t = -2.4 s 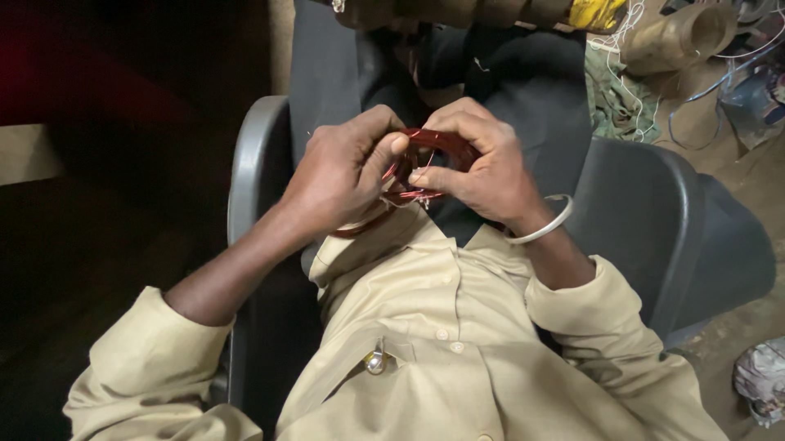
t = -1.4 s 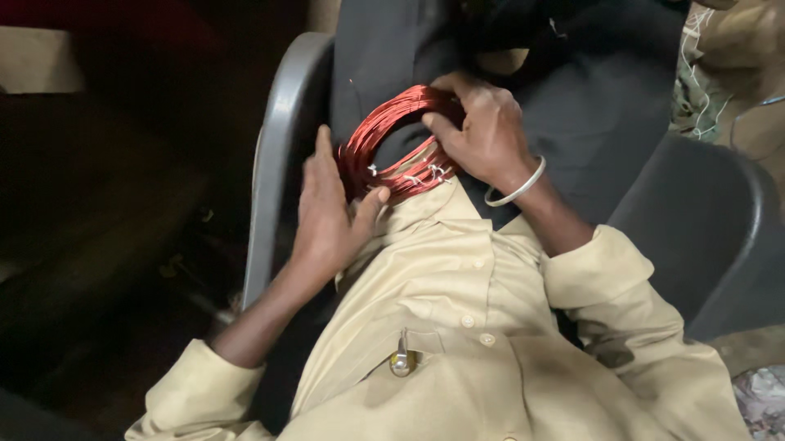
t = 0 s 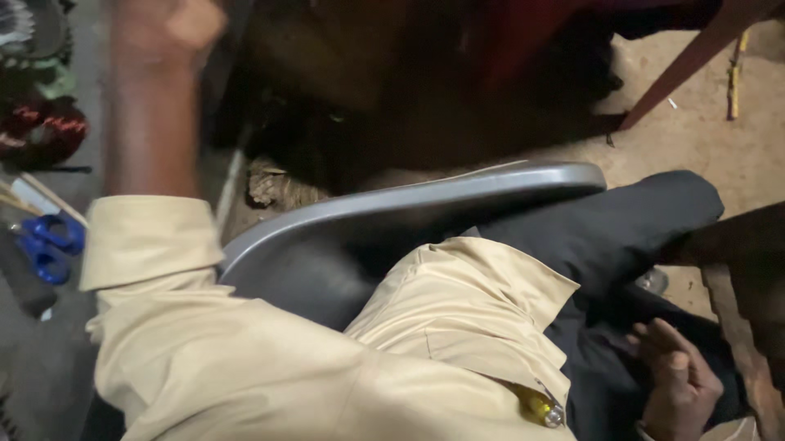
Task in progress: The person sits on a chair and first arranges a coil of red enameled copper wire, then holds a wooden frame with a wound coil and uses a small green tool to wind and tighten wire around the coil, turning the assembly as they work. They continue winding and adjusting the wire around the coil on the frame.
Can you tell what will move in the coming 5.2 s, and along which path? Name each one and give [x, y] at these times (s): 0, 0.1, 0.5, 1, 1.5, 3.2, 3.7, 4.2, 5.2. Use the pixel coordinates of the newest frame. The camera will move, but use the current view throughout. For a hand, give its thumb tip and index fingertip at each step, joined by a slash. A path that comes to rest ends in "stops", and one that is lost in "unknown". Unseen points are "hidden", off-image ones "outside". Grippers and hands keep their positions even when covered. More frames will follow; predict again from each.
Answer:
wooden winding frame with yellow-taped spindle: [742, 288] [742, 288] [742, 288] [742, 288] [768, 277] hidden hidden outside outside
thin copper wire strand: hidden hidden hidden hidden hidden [630, 335] [632, 378] [634, 431] hidden
right hand: [668, 343]/[657, 324] [665, 348]/[657, 329] [660, 337]/[656, 323] [663, 350]/[646, 334] [610, 342]/[626, 339] [587, 401]/[589, 410] [590, 374]/[596, 385] [638, 431]/outside [719, 389]/[747, 405]

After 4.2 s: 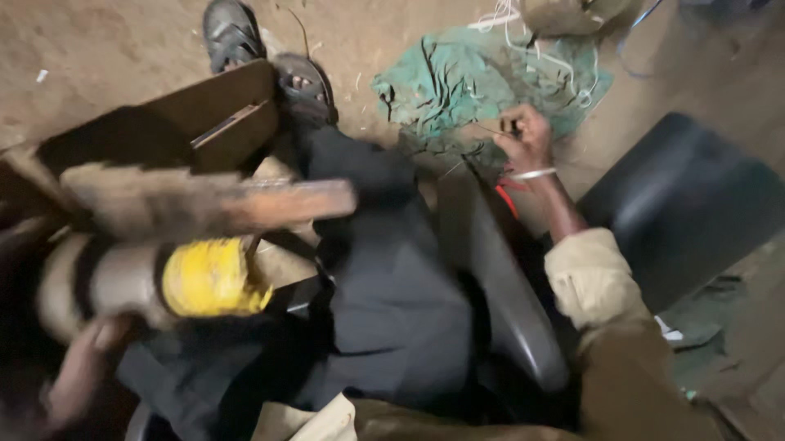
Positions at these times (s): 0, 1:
wooden winding frame with yellow-taped spindle: [123, 245] [64, 215]
left hand: [169, 305]/[96, 243] [230, 203]/[150, 130]
right hand: [486, 126]/[500, 113] [367, 198]/[380, 165]

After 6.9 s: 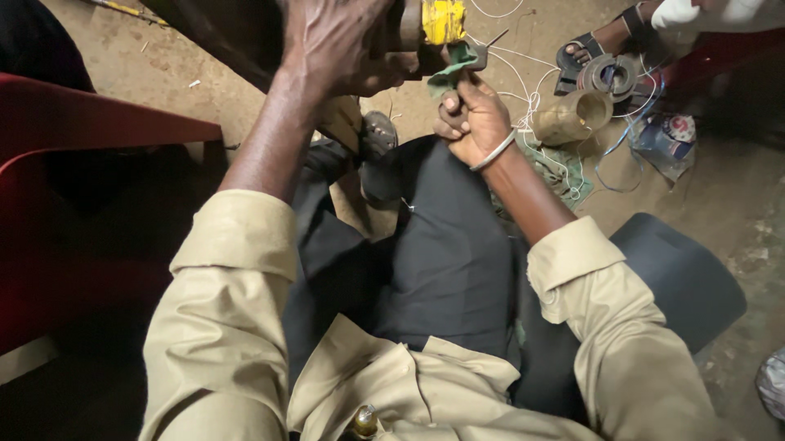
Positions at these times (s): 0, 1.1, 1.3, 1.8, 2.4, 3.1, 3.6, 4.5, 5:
wooden winding frame with yellow-taped spindle: hidden [296, 27] [293, 27] [292, 34] [282, 30] [286, 31] [299, 35] [309, 48] [307, 46]
small green cloth wire grip: [451, 69] [543, 49] [539, 31] hidden hidden [493, 51] [462, 89] [479, 25] [486, 40]
right hand: [466, 69]/[450, 55] [533, 49]/[542, 59] [531, 32]/[536, 23] [424, 72]/[452, 28] [417, 65]/[439, 32] [499, 57]/[489, 43] [486, 76]/[456, 81] [496, 20]/[490, 11] [503, 52]/[504, 41]

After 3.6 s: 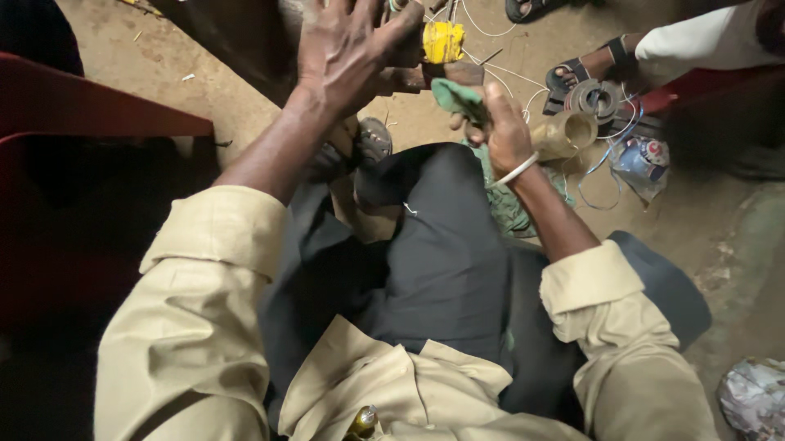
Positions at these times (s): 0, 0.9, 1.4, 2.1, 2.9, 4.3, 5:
wooden winding frame with yellow-taped spindle: [294, 37] [305, 51] [303, 49] [298, 51] [297, 49] [293, 52] [292, 38]
small green cloth wire grip: [457, 98] [477, 36] [483, 51] [486, 53] [493, 43] hidden hidden
left hand: [399, 78]/outside [400, 63]/[429, 27] [398, 58]/[429, 23] [398, 65]/[427, 22] [410, 76]/[424, 21] [394, 65]/[416, 27] [396, 63]/[418, 14]
right hand: [482, 87]/[452, 90] [493, 32]/[488, 23] [500, 64]/[502, 52] [492, 74]/[511, 70] [503, 65]/[521, 67] [440, 113]/[440, 104] [446, 140]/[428, 136]

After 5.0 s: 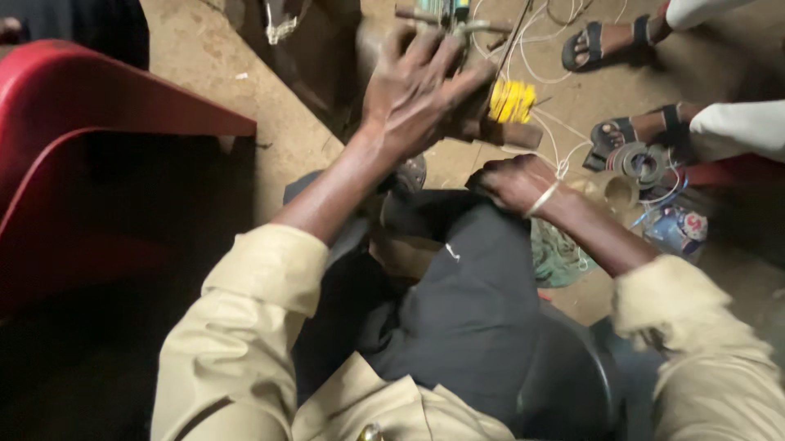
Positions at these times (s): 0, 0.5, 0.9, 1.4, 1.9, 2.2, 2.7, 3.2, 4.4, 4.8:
wooden winding frame with yellow-taped spindle: [362, 61] [341, 55] [346, 62] [355, 83] [347, 60] [347, 55] [362, 63] [378, 74] [355, 63] [367, 62]
small green cloth wire grip: hidden hidden hidden hidden [441, 228] [433, 229] [516, 79] [517, 121] hidden [517, 82]
thin copper wire strand: [510, 102] [503, 100] [502, 105] [498, 133] [454, 180] [447, 187] [491, 128] [505, 146] [493, 121] [501, 129]
left hand: [457, 101]/[490, 61] [446, 100]/[475, 58] [439, 96]/[479, 62] [444, 121]/[477, 95] [459, 112]/[476, 57] [457, 135]/[473, 72] [446, 105]/[483, 87] [465, 116]/[495, 95] [452, 121]/[475, 74] [456, 101]/[487, 69]
right hand: [485, 179]/[468, 172] [472, 185]/[466, 179] [505, 124]/[489, 103] [509, 105]/[503, 91] [450, 238]/[447, 226] [438, 238]/[437, 227] [538, 100]/[535, 86] [545, 161]/[537, 148] [487, 161]/[490, 151] [530, 124]/[536, 103]

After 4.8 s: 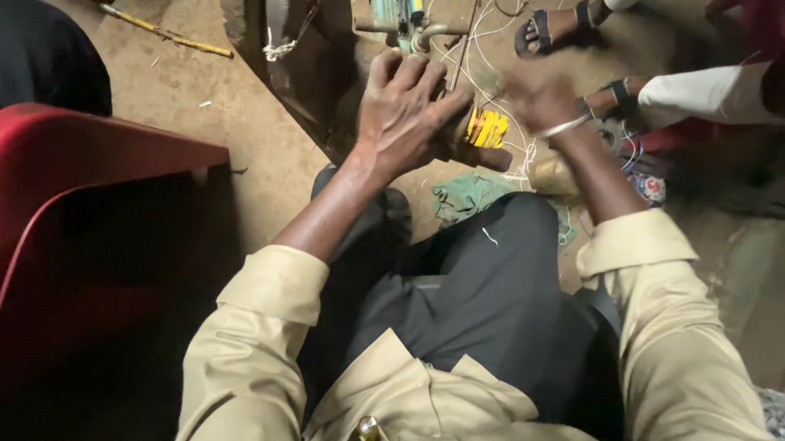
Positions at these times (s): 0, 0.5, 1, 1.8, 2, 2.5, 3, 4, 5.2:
wooden winding frame with yellow-taped spindle: [353, 83] [356, 81] [364, 81] [332, 47] [342, 54] [362, 58] [360, 52] [340, 28] [332, 40]
small green cloth wire grip: [488, 81] [488, 75] [488, 85] [462, 123] [500, 46] [489, 98] [477, 136] hidden [464, 184]
thin copper wire strand: [480, 126] [480, 126] [486, 131] [485, 95] [477, 104] [482, 104] [487, 105] [467, 109] [463, 127]
left hand: [441, 109]/[467, 79] [445, 112]/[472, 78] [452, 105]/[477, 82] [440, 90]/[468, 54] [432, 82]/[472, 54] [456, 99]/[490, 59] [468, 96]/[486, 59] [432, 82]/[495, 73] [429, 70]/[489, 56]
right hand: [506, 118]/[509, 98] [503, 99]/[507, 92] [505, 101]/[503, 92] [487, 156]/[489, 134] [505, 63]/[507, 53] [505, 121]/[506, 112] [501, 157]/[500, 151] [458, 167]/[452, 157] [477, 187]/[476, 183]

